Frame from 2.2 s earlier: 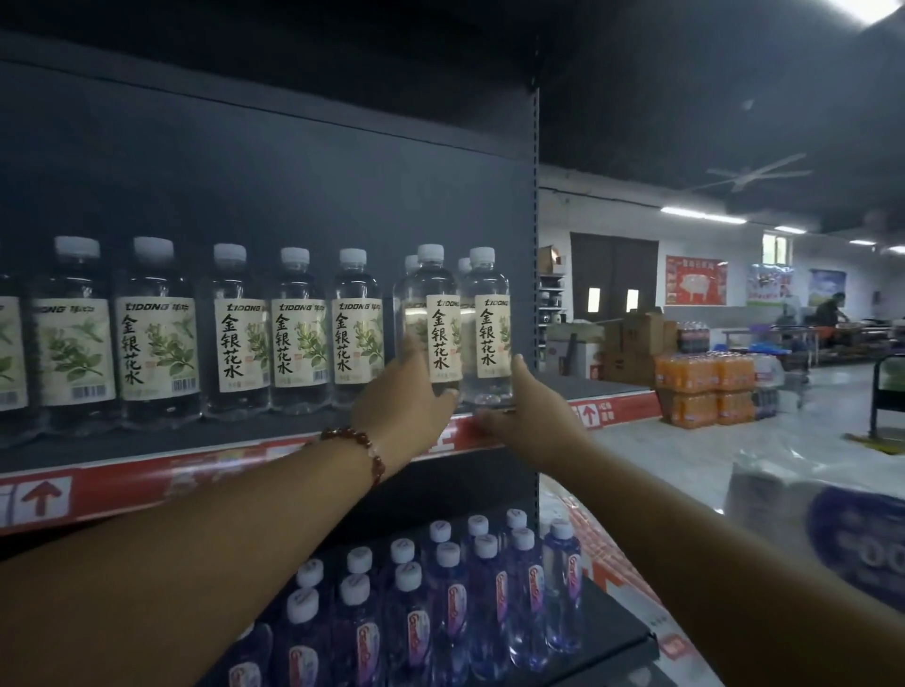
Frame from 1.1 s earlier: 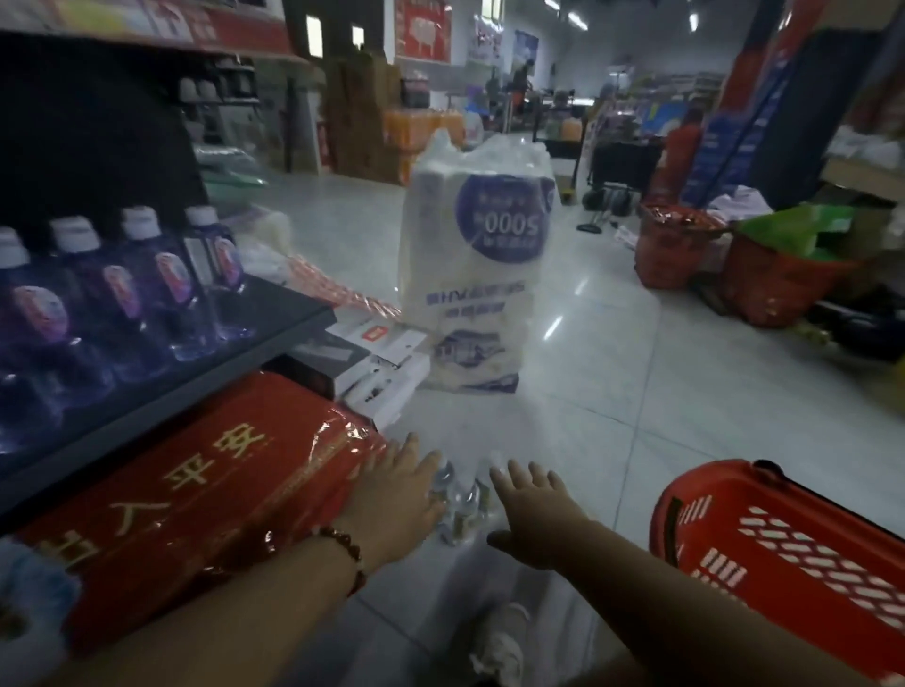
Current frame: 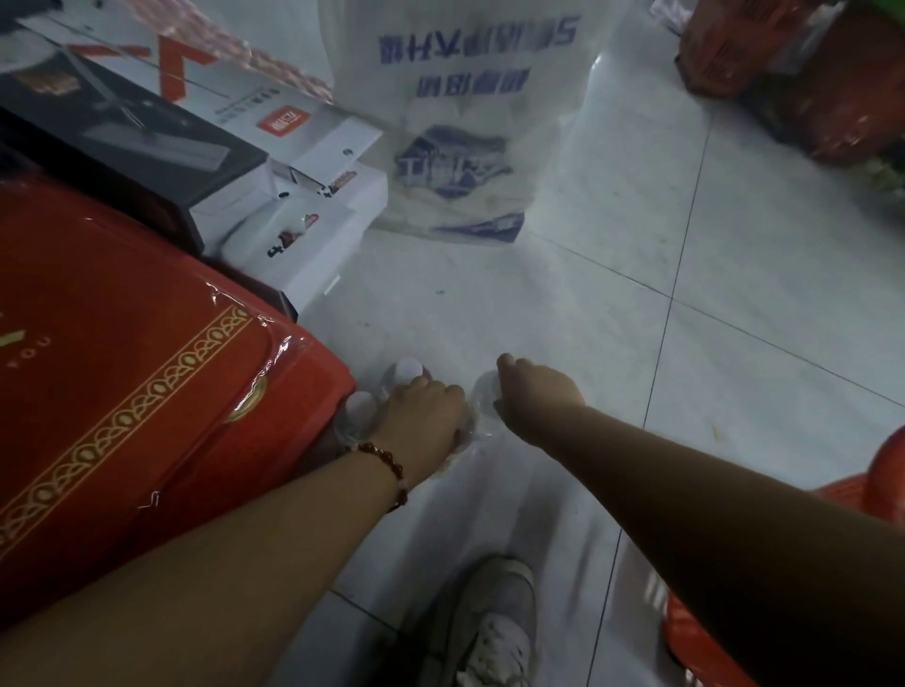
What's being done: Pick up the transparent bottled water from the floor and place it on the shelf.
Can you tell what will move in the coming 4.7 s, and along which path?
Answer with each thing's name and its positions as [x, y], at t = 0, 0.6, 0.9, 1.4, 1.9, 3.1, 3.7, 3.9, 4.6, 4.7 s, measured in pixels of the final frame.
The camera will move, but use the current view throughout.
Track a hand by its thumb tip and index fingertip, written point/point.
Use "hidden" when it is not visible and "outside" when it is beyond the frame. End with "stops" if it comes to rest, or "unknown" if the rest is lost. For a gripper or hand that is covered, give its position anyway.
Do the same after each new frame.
clear water bottle with cream label: [450, 425] [418, 480] [379, 591] hidden hidden hidden hidden hidden hidden hidden
clear water bottle with cream label: [488, 399] [514, 450] [522, 480] hidden hidden hidden hidden hidden hidden hidden
left hand: [459, 416]/[452, 414] [448, 442]/[421, 412] [444, 472]/[364, 430] unknown
right hand: [503, 397]/[507, 373] [524, 422]/[540, 388] [537, 414]/[556, 370] unknown

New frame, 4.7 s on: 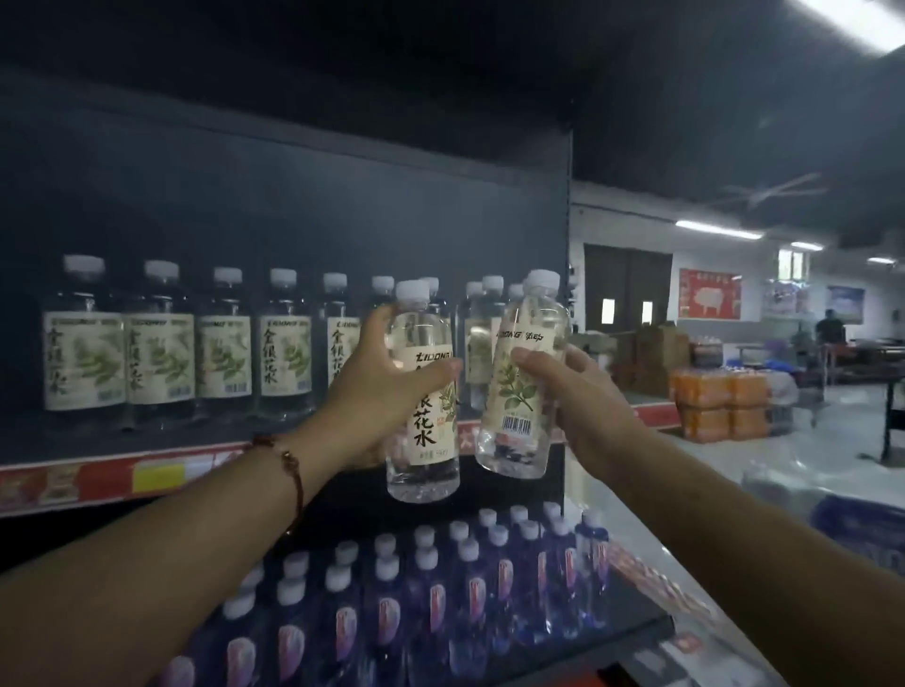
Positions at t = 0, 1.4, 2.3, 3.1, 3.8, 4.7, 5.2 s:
clear water bottle with cream label: [420, 397] [393, 349] stops
clear water bottle with cream label: [523, 378] [443, 347] stops
left hand: [459, 357]/[404, 297] [417, 391]/[374, 309] [438, 441]/[424, 374] outside outside outside outside
right hand: [511, 357]/[519, 355] [436, 383]/[477, 337] [485, 462]/[491, 421] outside outside outside outside

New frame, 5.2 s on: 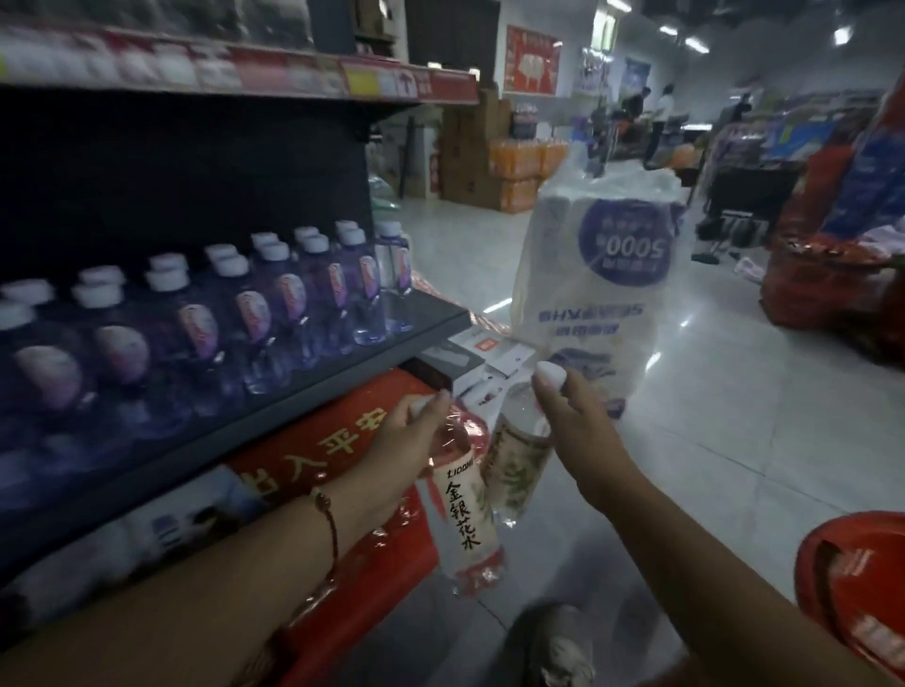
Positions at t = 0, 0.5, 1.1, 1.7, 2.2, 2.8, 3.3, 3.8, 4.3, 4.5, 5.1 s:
clear water bottle with cream label: [458, 503] outside outside outside outside outside outside hidden outside outside outside
clear water bottle with cream label: [520, 446] [244, 543] [65, 601] [60, 616] [54, 627] outside outside outside outside outside outside
left hand: [448, 393]/[451, 407] [226, 545]/[226, 511] [32, 607]/[66, 567] outside/[36, 591] outside outside outside unknown
right hand: [534, 371]/[525, 373] [197, 421]/[185, 449] outside/[12, 516] outside/[2, 587] [20, 566]/outside outside outside unknown

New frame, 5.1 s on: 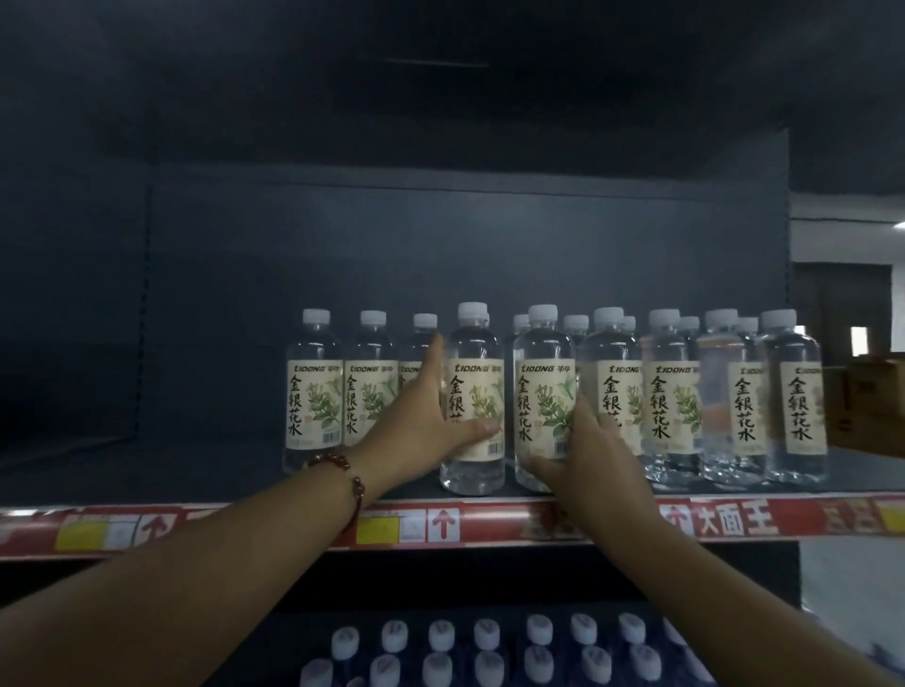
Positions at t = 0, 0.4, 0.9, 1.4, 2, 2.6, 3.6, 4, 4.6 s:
clear water bottle with cream label: [544, 399] [545, 380] stops
clear water bottle with cream label: [314, 392] [314, 392] [314, 392] [314, 392] [314, 392] [314, 392] [314, 392] [314, 398] [286, 367]
clear water bottle with cream label: [371, 385] [371, 385] [371, 385] [371, 385] [371, 384] [345, 392] [346, 363] stops
clear water bottle with cream label: [420, 361] [420, 361] [420, 361] [420, 361] [421, 381] [412, 399] [413, 410] [413, 430] [413, 430]
left hand: [505, 424]/[443, 323] [472, 421]/[441, 351] [403, 357]/[397, 316] [386, 334]/[390, 297] [363, 335]/[378, 326] [360, 313]/[371, 300] [359, 305]/[363, 276] [316, 318]/[317, 295] [302, 342]/[305, 313]
right hand: [511, 457]/[567, 396] [524, 436]/[541, 363] [456, 301]/[466, 264] [413, 338]/[426, 286] [404, 326]/[404, 334] [411, 321]/[388, 329] [396, 322]/[385, 313] [318, 333]/[324, 296] [316, 330]/[325, 311]

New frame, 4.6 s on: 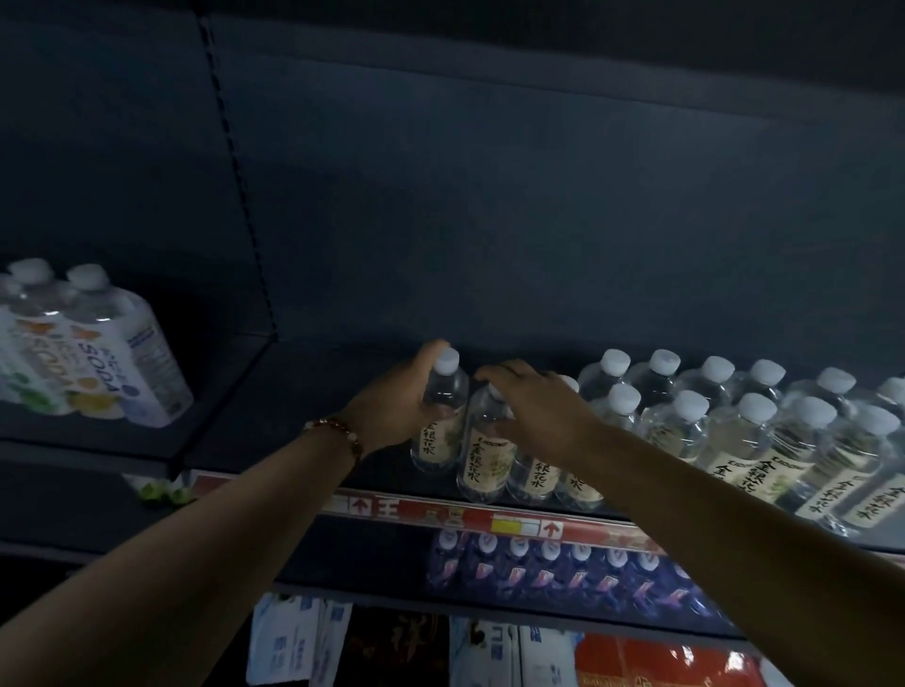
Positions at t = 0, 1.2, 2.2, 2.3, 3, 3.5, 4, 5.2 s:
clear water bottle with cream label: [733, 450] [733, 450] [733, 450] [733, 450] [733, 450] [733, 450] [733, 450] [759, 461]
clear water bottle with cream label: [782, 456] [782, 456] [782, 456] [782, 456] [782, 456] [782, 456] [782, 456] [801, 466]
clear water bottle with cream label: [601, 432] [601, 432] [616, 458] [616, 458] [619, 430] stops
clear water bottle with cream label: [674, 429] [674, 429] [677, 460] [676, 460] [684, 471] stops
clear water bottle with cream label: [440, 415] [447, 437] [447, 419] stops
left hand: [458, 411]/[453, 362] [486, 421]/[473, 329] [647, 448]/[652, 375] [649, 449]/[651, 374] [638, 362]/[624, 356] [631, 372]/[620, 347] [781, 445]/[797, 381] [769, 433]/[785, 389]
right hand: [476, 418]/[473, 365] [536, 416]/[534, 351] [688, 419]/[658, 402] [688, 419]/[659, 401] [657, 361]/[647, 346] [651, 374]/[641, 369] [820, 428]/[806, 377] [827, 426]/[790, 407]

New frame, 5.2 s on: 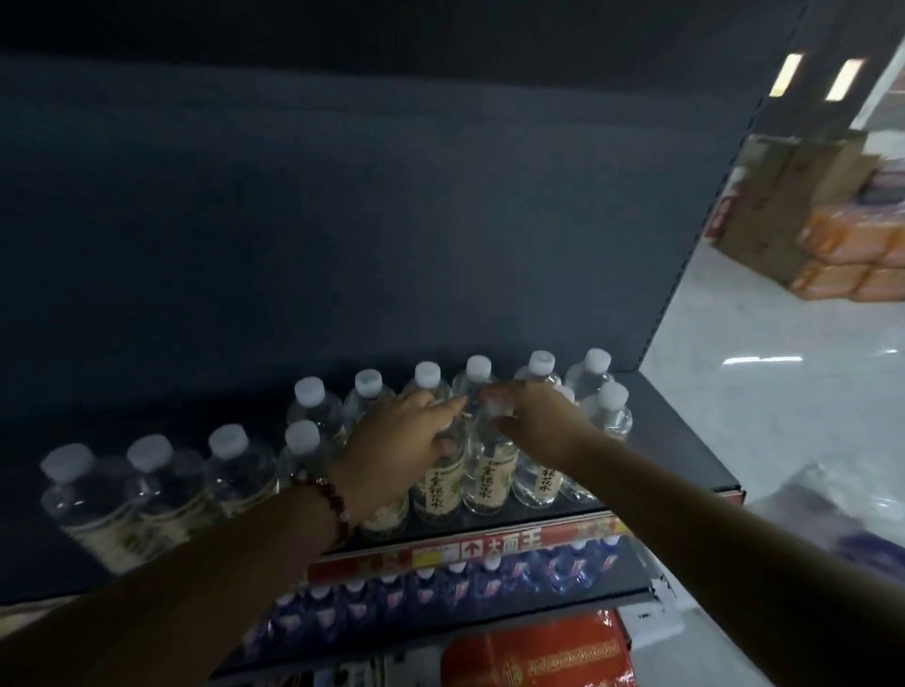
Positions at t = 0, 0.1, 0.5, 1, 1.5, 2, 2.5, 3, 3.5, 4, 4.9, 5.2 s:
clear water bottle with cream label: [443, 467] [441, 470] [444, 473] [453, 476] [453, 476] [455, 452] stops
clear water bottle with cream label: [539, 475] [539, 475] [539, 475] [539, 475] [539, 475] [539, 475] [539, 475] [557, 461] [586, 462] [629, 410] stops
clear water bottle with cream label: [605, 425] [605, 425] [605, 425] [605, 425] [605, 425] [605, 425] [605, 425] [610, 445] [614, 450] [620, 433] stops
left hand: [456, 435]/[471, 386] [457, 440]/[471, 399] [456, 427]/[470, 394] [458, 422]/[481, 410] [465, 418]/[470, 374] [441, 377]/[440, 370] [447, 371]/[443, 358] [588, 419]/[587, 389] [581, 414]/[590, 392] [553, 369]/[548, 359] [638, 477]/[642, 432] [613, 650]/[606, 584]
right hand: [501, 417]/[474, 405] [498, 418]/[471, 399] [494, 415]/[474, 404] [499, 412]/[488, 413] [498, 417]/[483, 413] [470, 375]/[464, 362] [490, 378]/[480, 352] [610, 416]/[601, 381] [612, 411]/[599, 387] [587, 366]/[576, 361] [663, 413]/[649, 375] [681, 580]/[681, 511]

